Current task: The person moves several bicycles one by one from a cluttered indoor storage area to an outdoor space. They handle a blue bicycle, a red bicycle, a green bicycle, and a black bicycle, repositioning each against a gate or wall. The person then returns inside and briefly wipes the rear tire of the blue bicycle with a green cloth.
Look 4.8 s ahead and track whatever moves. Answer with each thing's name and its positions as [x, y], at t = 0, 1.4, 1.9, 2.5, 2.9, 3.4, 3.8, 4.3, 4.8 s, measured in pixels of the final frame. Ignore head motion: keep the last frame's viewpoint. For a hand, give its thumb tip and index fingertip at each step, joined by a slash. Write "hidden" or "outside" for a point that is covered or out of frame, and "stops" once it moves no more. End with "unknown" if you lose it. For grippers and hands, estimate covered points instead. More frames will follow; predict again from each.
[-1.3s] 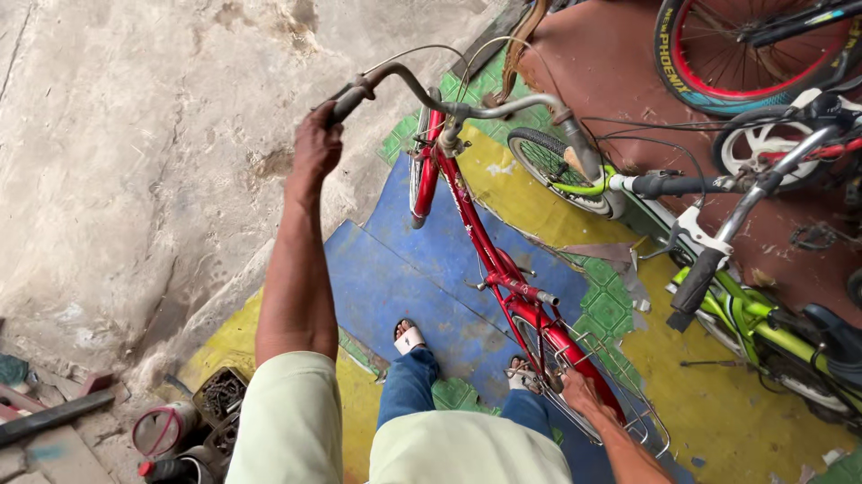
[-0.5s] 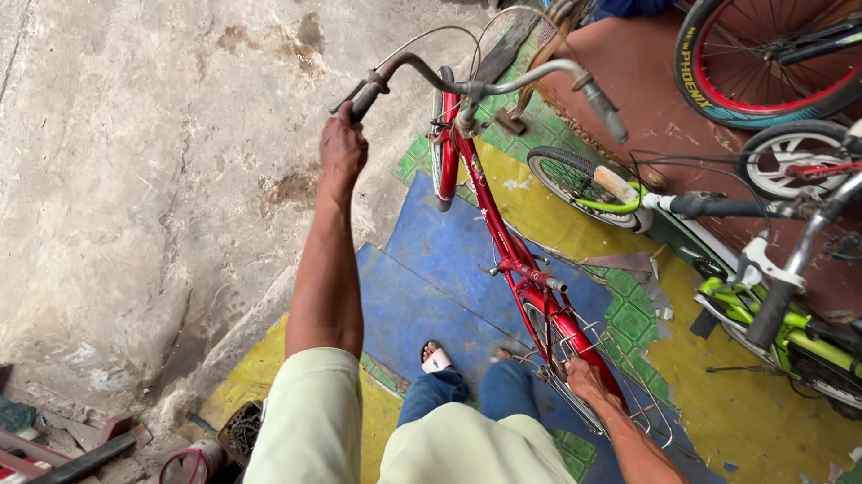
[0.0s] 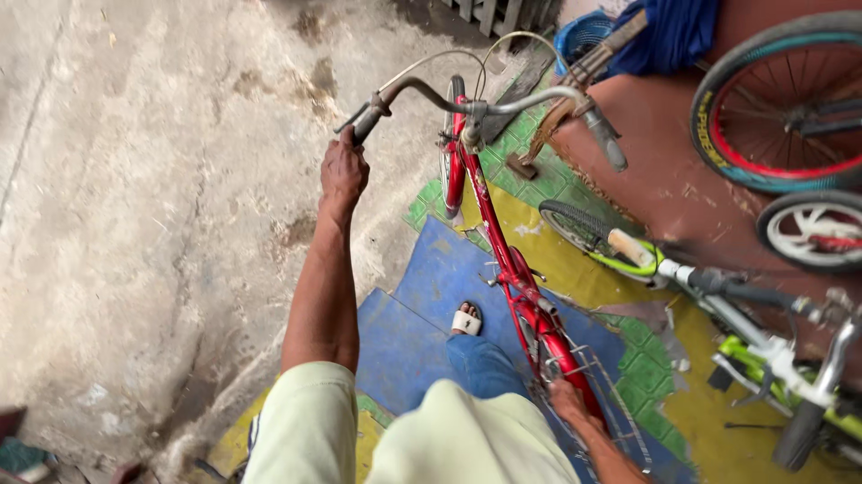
red bicycle with rear rack: [504, 253] [414, 49] outside outside outside outside outside outside outside
left hand: [360, 141]/[354, 118] outside outside outside outside outside outside outside outside
right hand: [545, 373]/[549, 375] [444, 162]/[450, 171] [434, 78]/[439, 86] [430, 19]/[436, 28] [439, 6]/[443, 12] [436, 4]/[441, 12] [424, 1]/[428, 10] [413, 6]/[417, 14] [441, 1]/[443, 8]

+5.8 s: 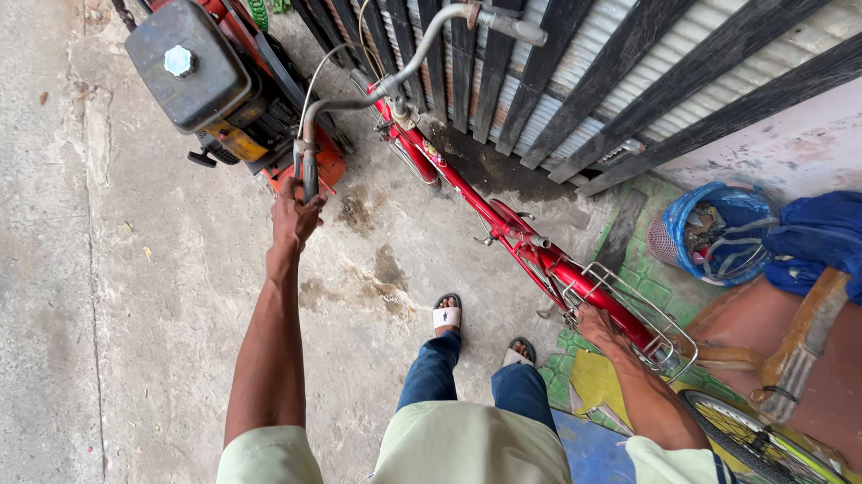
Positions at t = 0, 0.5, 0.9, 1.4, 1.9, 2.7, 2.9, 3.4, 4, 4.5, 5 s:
red bicycle with rear rack: [496, 222] [526, 233] [530, 244] [530, 259] [535, 264] [516, 240] [504, 233] [477, 220] [471, 221] [463, 209] [456, 221]
left hand: [323, 194]/[307, 184] [358, 225]/[341, 208] [388, 256]/[372, 242] [377, 259]/[362, 257] [379, 262]/[364, 259] [345, 214]/[329, 208] [329, 203]/[313, 197] [294, 182]/[281, 172] [258, 164]/[246, 152] [275, 164]/[261, 152] [263, 193]/[245, 184]
right hand: [568, 301]/[571, 301] [614, 320]/[612, 319] [612, 334]/[613, 333] [614, 359]/[618, 351] [612, 356]/[614, 354] [598, 336]/[595, 332] [588, 330]/[587, 329] [553, 327]/[554, 324] [538, 337]/[540, 328] [540, 313]/[539, 312] [530, 332]/[530, 328]

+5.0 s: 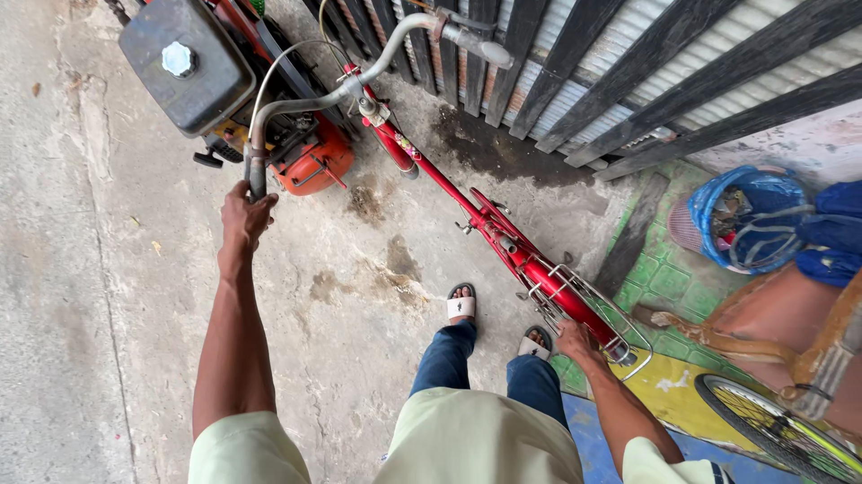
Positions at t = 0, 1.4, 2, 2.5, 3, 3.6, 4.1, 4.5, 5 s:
red bicycle with rear rack: [477, 216] [489, 209] [489, 204] [493, 204] [491, 201] [493, 194] [492, 190] [618, 293] [618, 293]
left hand: [275, 195]/[255, 185] [289, 203]/[270, 201] [306, 190]/[288, 189] [310, 176]/[293, 185] [309, 174]/[292, 186] [315, 163]/[308, 165] [326, 160]/[311, 170] [375, 160]/[324, 144] [599, 289]/[581, 248]
right hand: [553, 327]/[553, 323] [646, 285]/[661, 298] [655, 289]/[676, 281] [628, 230]/[644, 206] [502, 51]/outside [504, 8]/outside [516, 6]/outside [596, 78]/[611, 55] [715, 352]/[732, 345]

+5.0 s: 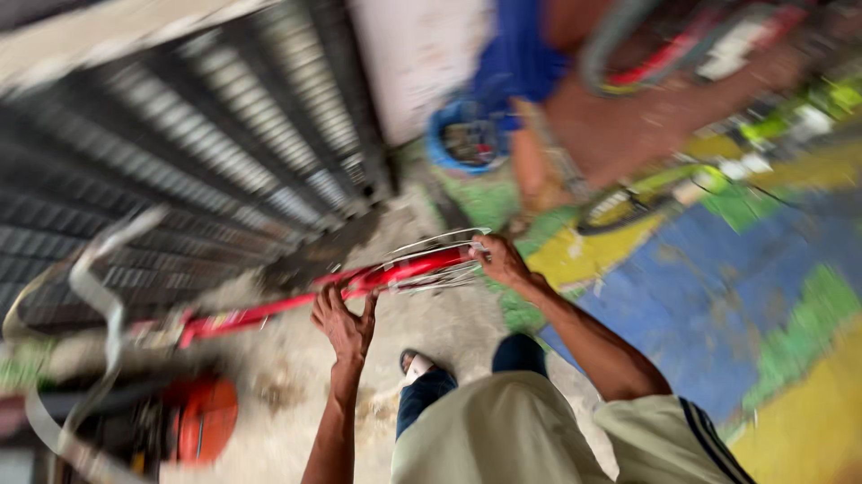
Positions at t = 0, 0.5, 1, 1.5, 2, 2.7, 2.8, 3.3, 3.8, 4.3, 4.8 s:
green and white folding bicycle: [734, 161] [734, 161] [734, 161] [734, 161] [734, 161] [734, 161] [734, 161] [734, 161] [728, 131] [719, 134] [704, 149]
left hand: [377, 292]/[344, 285] [651, 254]/[620, 229] outside outside outside outside outside outside outside outside outside
right hand: [464, 245]/[468, 231] [718, 265]/[724, 254] outside outside outside outside outside outside outside outside outside

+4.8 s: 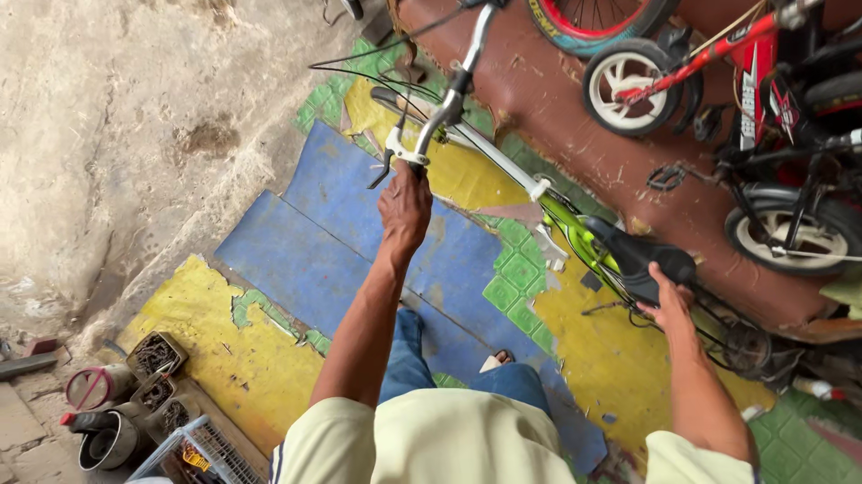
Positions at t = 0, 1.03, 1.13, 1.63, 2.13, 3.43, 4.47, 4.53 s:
green and white folding bicycle: [545, 198] [447, 162] [437, 157] [408, 132] [387, 104] outside outside outside
left hand: [421, 172]/[406, 175] [281, 93]/[271, 87] [256, 73]/[249, 69] outside outside outside outside outside
right hand: [648, 256]/[666, 272] [500, 188]/[519, 211] [488, 177]/[508, 199] [447, 138]/[470, 166] [403, 91]/[432, 124] outside outside outside

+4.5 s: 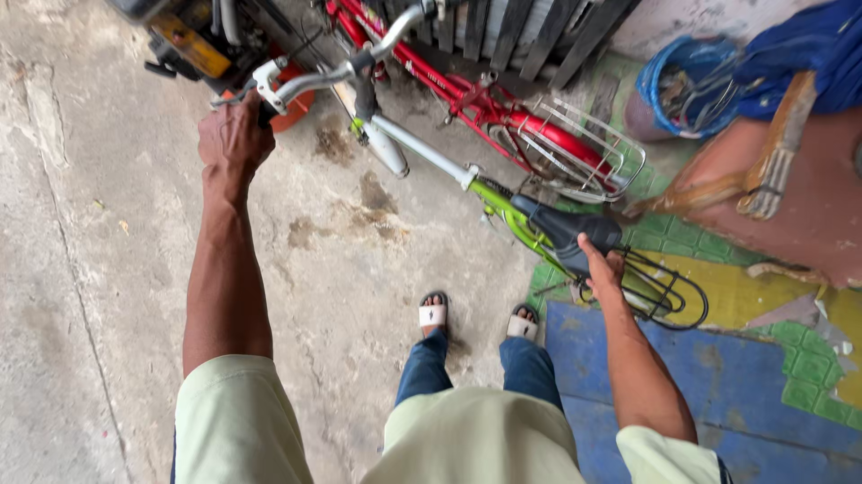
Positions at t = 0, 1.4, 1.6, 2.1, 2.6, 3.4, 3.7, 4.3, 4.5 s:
green and white folding bicycle: [477, 184] [518, 215] [510, 208] [493, 187] [488, 202] [491, 200] [498, 196] [504, 188] [504, 180]
left hand: [256, 115]/[257, 104] [331, 177]/[330, 178] [315, 155]/[316, 156] [306, 133]/[301, 123] [302, 176]/[287, 177] [396, 111]/[354, 71] [383, 99]/[382, 71] [383, 91]/[386, 68] [384, 79]/[385, 54]
right hand: [579, 232]/[594, 250] [623, 273]/[634, 281] [615, 265]/[625, 274] [595, 241]/[610, 256] [583, 262]/[595, 271] [546, 273]/[573, 232] [549, 268]/[562, 232] [561, 256]/[574, 227] [562, 249]/[575, 221]

